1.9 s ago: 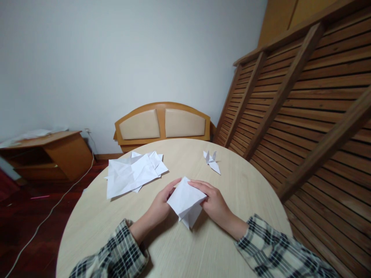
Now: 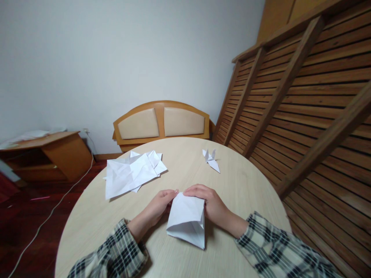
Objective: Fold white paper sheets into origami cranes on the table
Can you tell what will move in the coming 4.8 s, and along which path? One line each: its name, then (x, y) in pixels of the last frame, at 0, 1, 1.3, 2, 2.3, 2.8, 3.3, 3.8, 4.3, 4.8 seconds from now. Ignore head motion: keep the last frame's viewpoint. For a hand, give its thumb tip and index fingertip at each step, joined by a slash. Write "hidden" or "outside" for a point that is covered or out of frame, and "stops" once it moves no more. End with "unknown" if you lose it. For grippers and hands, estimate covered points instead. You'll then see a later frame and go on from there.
folded white origami paper: (187, 219) (185, 212) (184, 214) (188, 216) (189, 215) (187, 210) (185, 211) (184, 206) (181, 206) (185, 215)
left hand: (182, 193)/(178, 200) (183, 192)/(182, 197) (182, 193)/(182, 197) (182, 192)/(180, 201) (181, 192)/(178, 201) (180, 189)/(178, 197) (181, 191)/(180, 195) (182, 192)/(183, 192) (180, 190)/(178, 192) (185, 195)/(182, 202)
right hand: (190, 198)/(183, 197) (194, 195)/(182, 192) (192, 196)/(182, 192) (191, 195)/(184, 195) (193, 192)/(186, 193) (196, 190)/(189, 190) (193, 193)/(185, 194) (198, 192)/(187, 192) (189, 195)/(184, 182) (186, 200)/(188, 203)

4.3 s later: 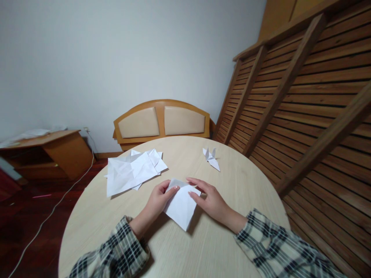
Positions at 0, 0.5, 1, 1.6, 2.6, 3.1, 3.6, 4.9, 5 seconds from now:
folded white origami paper: (181, 203) (185, 213) (186, 208) (186, 206) (188, 215) (188, 214) (187, 206) (183, 204) (183, 202)
left hand: (180, 188)/(179, 190) (185, 193)/(182, 199) (183, 188)/(181, 197) (181, 186)/(181, 198) (185, 196)/(183, 204) (184, 195)/(182, 202) (181, 188)/(176, 198) (180, 186)/(175, 194) (179, 185)/(176, 192)
right hand: (190, 193)/(185, 180) (186, 197)/(189, 201) (190, 189)/(193, 198) (192, 190)/(184, 188) (192, 196)/(184, 201) (188, 191)/(188, 202) (191, 184)/(189, 195) (187, 191)/(192, 198) (189, 188)/(193, 195)

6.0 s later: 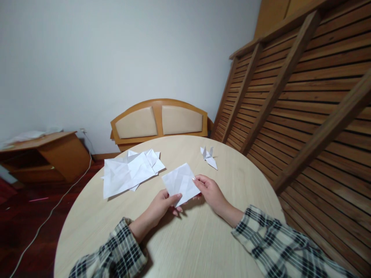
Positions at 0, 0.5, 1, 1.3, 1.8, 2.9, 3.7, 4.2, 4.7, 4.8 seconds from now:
folded white origami paper: (181, 185) (176, 176) (176, 176) (176, 176) (176, 176) (180, 184) (184, 183) stops
left hand: (184, 195)/(183, 197) (175, 185)/(174, 188) (175, 185)/(175, 188) (175, 185)/(175, 188) (176, 185)/(175, 188) (175, 186)/(172, 192) (179, 189)/(177, 196) (184, 197)/(182, 204) (184, 199)/(182, 204) (186, 201)/(183, 206)
right hand: (191, 179)/(191, 185) (190, 180)/(187, 181) (191, 180)/(186, 182) (190, 180)/(186, 183) (190, 182)/(186, 182) (190, 196)/(181, 193) (188, 184)/(188, 188) (190, 179)/(193, 182) stops

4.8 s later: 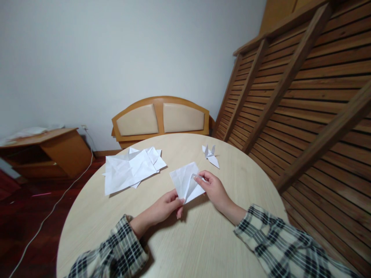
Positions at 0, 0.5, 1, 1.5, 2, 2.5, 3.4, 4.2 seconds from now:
left hand: (188, 199)/(185, 204) (189, 200)/(187, 203) (188, 194)/(185, 195) (185, 191)/(184, 197) (184, 189)/(183, 199) (184, 190)/(182, 200) (184, 191)/(181, 202) (185, 193)/(179, 205)
right hand: (194, 177)/(196, 180) (193, 177)/(200, 179) (190, 183)/(199, 185) (189, 186)/(196, 185) (187, 188)/(191, 170) (186, 190)/(188, 189) (188, 183)/(189, 191) (189, 183)/(192, 192)

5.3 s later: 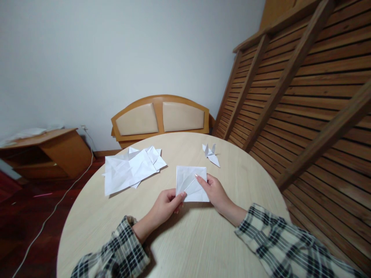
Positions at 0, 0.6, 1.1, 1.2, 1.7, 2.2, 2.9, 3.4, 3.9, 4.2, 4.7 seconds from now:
folded white origami paper: (192, 184) (194, 180) (193, 178) (191, 179) (186, 188) (184, 186) (184, 186) (185, 186) (186, 185) (186, 186) (191, 180)
left hand: (188, 192)/(181, 207) (186, 191)/(183, 205) (185, 190)/(184, 204) (186, 191)/(183, 206) (188, 195)/(182, 206) (186, 193)/(181, 204) (187, 193)/(182, 204) (182, 188)/(182, 193) (183, 188)/(180, 193) (185, 189)/(183, 191) (175, 183)/(177, 174)
right hand: (195, 175)/(194, 180) (198, 172)/(197, 177) (192, 178)/(192, 180) (191, 179)/(191, 180) (186, 191)/(187, 190) (192, 179)/(194, 192) (190, 182)/(193, 189) (187, 188)/(192, 194) (190, 181)/(191, 186) (187, 185)/(187, 190) (193, 177)/(189, 180)

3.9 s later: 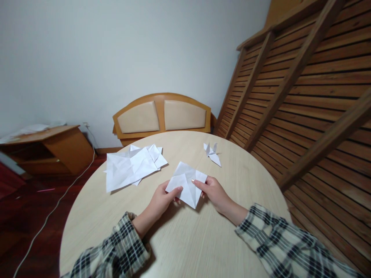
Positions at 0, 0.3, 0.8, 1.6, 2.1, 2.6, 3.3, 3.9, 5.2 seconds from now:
folded white origami paper: (187, 184) (187, 184) (192, 178) (191, 180) (190, 183) (190, 185) (186, 188) (186, 192) (189, 193)
left hand: (184, 187)/(181, 192) (186, 188)/(183, 189) (176, 181)/(178, 173) (178, 185)/(180, 178) (178, 190)/(180, 187) (181, 200)/(185, 194) (183, 190)/(178, 190) (183, 189)/(175, 172) (178, 182)/(175, 192)
right hand: (191, 180)/(192, 185) (188, 183)/(187, 188) (194, 176)/(190, 179) (193, 177)/(189, 181) (191, 180)/(188, 183) (189, 183)/(187, 186) (185, 190)/(188, 197) (184, 195)/(186, 197) (184, 199)/(181, 189)

